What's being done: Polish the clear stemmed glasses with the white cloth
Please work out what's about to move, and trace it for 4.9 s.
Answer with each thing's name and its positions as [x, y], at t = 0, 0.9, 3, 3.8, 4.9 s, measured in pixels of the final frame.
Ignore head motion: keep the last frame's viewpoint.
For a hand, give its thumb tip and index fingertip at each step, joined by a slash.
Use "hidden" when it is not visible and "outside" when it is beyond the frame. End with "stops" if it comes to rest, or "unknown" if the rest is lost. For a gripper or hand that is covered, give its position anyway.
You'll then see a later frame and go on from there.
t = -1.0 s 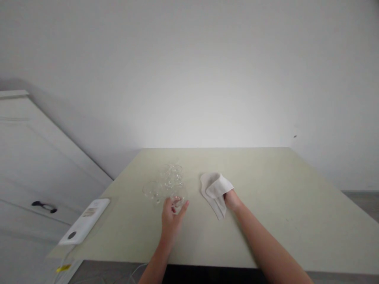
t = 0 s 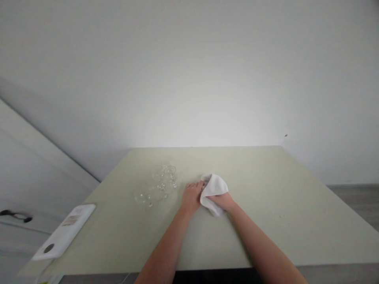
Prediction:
white cloth: [214, 190] [213, 195] [217, 199] [213, 191] hidden
clear stemmed glass: [204, 185] [204, 188] [206, 192] [204, 186] [208, 195]
right hand: [206, 193]/[206, 185] [205, 201]/[204, 188] [211, 188]/[208, 186] [208, 190]/[207, 185] unknown

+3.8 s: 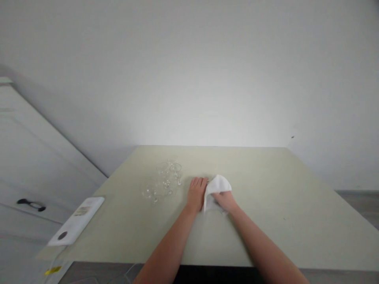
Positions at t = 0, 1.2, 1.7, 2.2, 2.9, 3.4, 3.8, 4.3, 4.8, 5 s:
white cloth: [217, 190] hidden [220, 198] [220, 198] [223, 192] [217, 196] [214, 206] stops
clear stemmed glass: [208, 185] [212, 193] [213, 194] [213, 194] [205, 181] [207, 180] [208, 181] stops
left hand: [206, 186]/[207, 182] [208, 192]/[210, 189] [206, 194]/[209, 190] [206, 194]/[209, 191] [209, 184]/[202, 176] [210, 184]/[205, 176] [207, 181]/[208, 176] stops

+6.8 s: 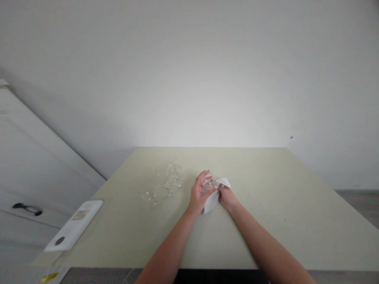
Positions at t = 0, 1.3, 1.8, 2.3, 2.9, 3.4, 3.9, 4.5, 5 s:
white cloth: [214, 195] [207, 194] [222, 184] [218, 191] [213, 195] [214, 201] [214, 208] [208, 208] [208, 208]
clear stemmed glass: [210, 184] [249, 170] [249, 174] stops
clear stemmed glass: [176, 178] [176, 178] [176, 178] [177, 180] [190, 182] hidden hidden [207, 188] [207, 187]
left hand: [215, 189]/[205, 172] [257, 177]/[245, 162] [221, 186]/[219, 180] [188, 181]/[177, 182] [195, 183]/[193, 181] [205, 191]/[208, 183] [205, 192]/[206, 189] stops
right hand: [214, 185]/[213, 182] [229, 162]/[233, 159] [220, 178]/[208, 181] [221, 179]/[212, 180] [212, 190]/[207, 182] [213, 188]/[211, 186] [207, 196]/[207, 191] stops

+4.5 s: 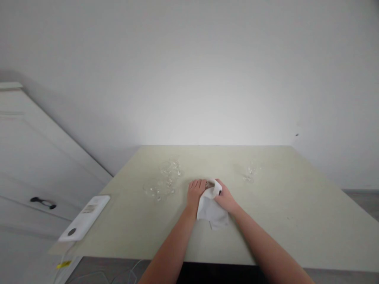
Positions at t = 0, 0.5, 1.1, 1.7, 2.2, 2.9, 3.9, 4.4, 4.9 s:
white cloth: [210, 204] [210, 204] [211, 204] [208, 204] [209, 204] [213, 198] [217, 203] [219, 206] hidden
clear stemmed glass: [209, 185] [209, 185] hidden hidden hidden [209, 182] [212, 192] [213, 192] [199, 177]
left hand: [205, 186]/[206, 185] [205, 188]/[207, 185] [206, 189]/[208, 185] [206, 189]/[207, 186] [206, 188]/[208, 186] [205, 187]/[207, 182] [205, 192]/[211, 187] [206, 191]/[211, 187] [207, 182]/[203, 177]
right hand: [210, 192]/[208, 186] [210, 191]/[209, 186] [209, 194]/[209, 188] [209, 193]/[209, 187] [209, 192]/[209, 186] [215, 185]/[211, 182] unknown

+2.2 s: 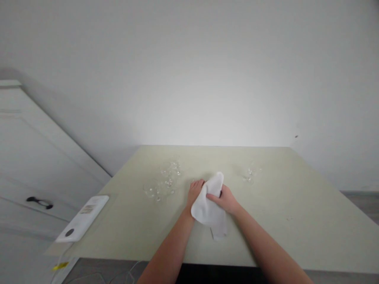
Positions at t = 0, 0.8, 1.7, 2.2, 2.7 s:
white cloth: [209, 205] [213, 199] [217, 204] [219, 206] hidden
clear stemmed glass: hidden [209, 182] [212, 193] [214, 193] [200, 177]
left hand: [206, 189]/[208, 186] [205, 187]/[207, 183] [205, 193]/[211, 188] [206, 192]/[212, 188] [208, 183]/[203, 178]
right hand: [210, 193]/[209, 186] [216, 186]/[211, 183] unknown

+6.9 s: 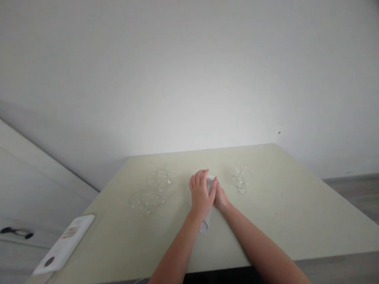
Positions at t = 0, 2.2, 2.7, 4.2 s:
clear stemmed glass: [166, 177] [186, 179] [199, 188] [200, 187]
left hand: [216, 184]/[210, 172] [188, 181]/[187, 179] [197, 187]/[201, 186] [197, 188]/[202, 185]

